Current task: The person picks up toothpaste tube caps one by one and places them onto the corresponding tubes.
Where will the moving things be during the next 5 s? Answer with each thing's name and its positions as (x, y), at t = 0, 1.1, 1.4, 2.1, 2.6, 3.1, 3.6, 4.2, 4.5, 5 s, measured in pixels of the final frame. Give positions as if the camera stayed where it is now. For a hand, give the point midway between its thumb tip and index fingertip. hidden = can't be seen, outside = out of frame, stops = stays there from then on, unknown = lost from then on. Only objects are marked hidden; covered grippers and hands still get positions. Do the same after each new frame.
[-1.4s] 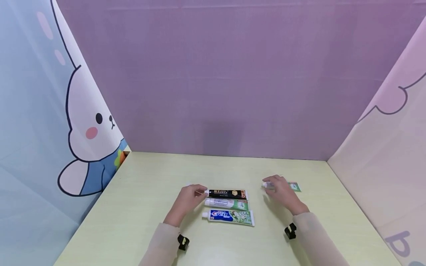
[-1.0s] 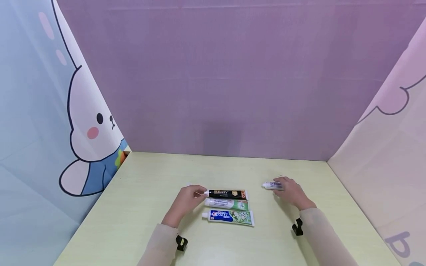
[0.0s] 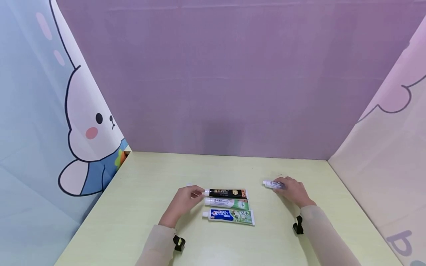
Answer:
white and green toothpaste tube: (280, 186) (275, 184) (273, 185) (266, 186) (265, 187) (264, 187) (264, 189) (262, 189) (260, 190) (255, 192)
white toothpaste cap: (188, 186) (188, 186) (188, 186) (189, 184) (189, 184) (189, 185) (187, 184) (191, 184) (196, 184) (207, 187)
left hand: (203, 195) (193, 189) (187, 186) (189, 185) (189, 186) (189, 186) (188, 185) (191, 184) (196, 185) (209, 187)
right hand: (273, 186) (269, 186) (265, 186) (259, 188) (258, 188) (257, 189) (256, 190) (254, 191) (252, 192) (248, 195)

